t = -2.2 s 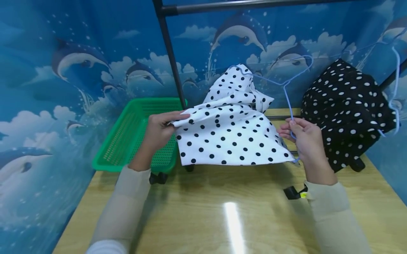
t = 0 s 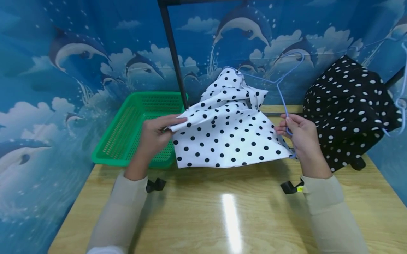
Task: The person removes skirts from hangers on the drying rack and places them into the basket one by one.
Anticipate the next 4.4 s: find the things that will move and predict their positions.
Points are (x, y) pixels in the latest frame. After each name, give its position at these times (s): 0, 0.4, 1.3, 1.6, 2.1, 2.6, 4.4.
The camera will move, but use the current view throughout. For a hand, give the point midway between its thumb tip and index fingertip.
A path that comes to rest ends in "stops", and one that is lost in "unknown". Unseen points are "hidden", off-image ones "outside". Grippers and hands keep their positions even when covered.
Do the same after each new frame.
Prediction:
white skirt with black polka dots: (229, 128) (231, 131) (226, 130) (222, 129) (214, 127) (189, 137) hidden
left hand: (176, 122) (186, 135) (169, 109) (167, 103) (158, 89) (145, 81) unknown

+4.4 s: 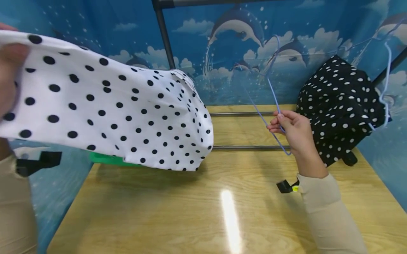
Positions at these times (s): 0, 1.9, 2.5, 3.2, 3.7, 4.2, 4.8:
white skirt with black polka dots: hidden (108, 86) (122, 100) (129, 113) (140, 118) (154, 124) (136, 121)
light blue wire hanger: (271, 87) (264, 90) (267, 88) (262, 91) (258, 94) (256, 95) (252, 97)
right hand: (275, 113) (269, 117) (271, 117) (268, 118) (264, 121) (263, 123) (259, 124)

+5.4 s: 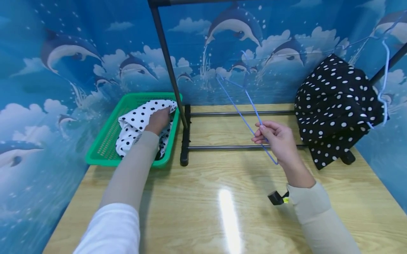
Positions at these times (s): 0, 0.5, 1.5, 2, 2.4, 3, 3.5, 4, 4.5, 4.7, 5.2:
light blue wire hanger: (249, 97) (246, 94) (216, 61) (212, 53) (210, 50) (204, 48) (204, 52) (204, 58) (207, 58) stops
left hand: (169, 110) (169, 117) (165, 113) (159, 96) (157, 78) (167, 66) (177, 68) (178, 71) stops
right hand: (257, 125) (254, 123) (227, 97) (219, 85) (218, 81) (213, 76) (214, 78) (215, 82) (230, 82) (244, 81) (262, 85)

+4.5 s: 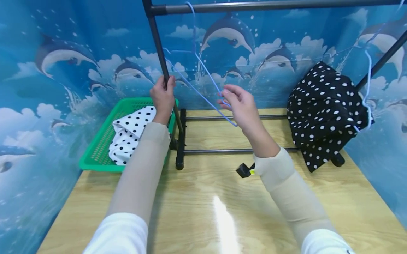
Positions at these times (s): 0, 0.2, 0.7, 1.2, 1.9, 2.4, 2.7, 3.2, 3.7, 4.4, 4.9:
black skirt with white polka dots: (327, 114) (327, 114) (327, 114) (327, 114) (327, 114) (327, 114) (327, 114) (327, 114) (305, 115) (299, 114) (299, 115)
right hand: (224, 87) (237, 86) (254, 89) (281, 83) (326, 72) (363, 73) (371, 76) (362, 85) (356, 85) (355, 86) (359, 84)

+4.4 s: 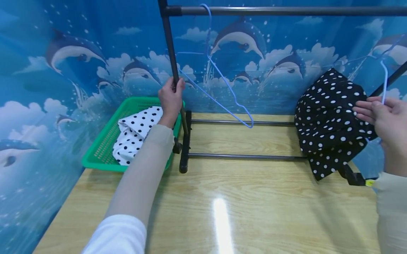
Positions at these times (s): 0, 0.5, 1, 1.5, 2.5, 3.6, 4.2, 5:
black skirt with white polka dots: (332, 121) (334, 122) (334, 120) (332, 120) (296, 120) (274, 119) (272, 118) (268, 125)
light blue wire hanger: (383, 66) (383, 64) (384, 60) (377, 57) (335, 61) (307, 63) (305, 64) (297, 66)
left hand: (182, 78) (182, 78) (182, 78) (181, 78) (182, 78) (181, 78) (182, 78) (175, 83)
right hand: (371, 95) (376, 93) (377, 92) (371, 93) (335, 99) (310, 102) (307, 102) (302, 105)

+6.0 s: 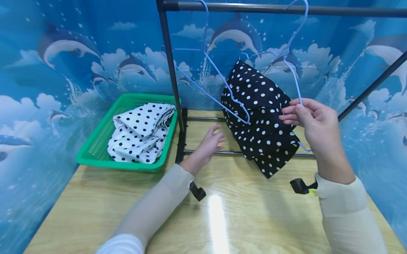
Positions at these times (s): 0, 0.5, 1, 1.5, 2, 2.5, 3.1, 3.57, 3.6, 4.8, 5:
black skirt with white polka dots: (261, 116) (260, 118) (256, 118) (253, 117) (253, 115) (253, 116) (253, 117) (255, 120) (255, 120) (254, 121) (256, 124)
left hand: (222, 129) (228, 126) (227, 123) (217, 115) (216, 109) (219, 112) (221, 114) stops

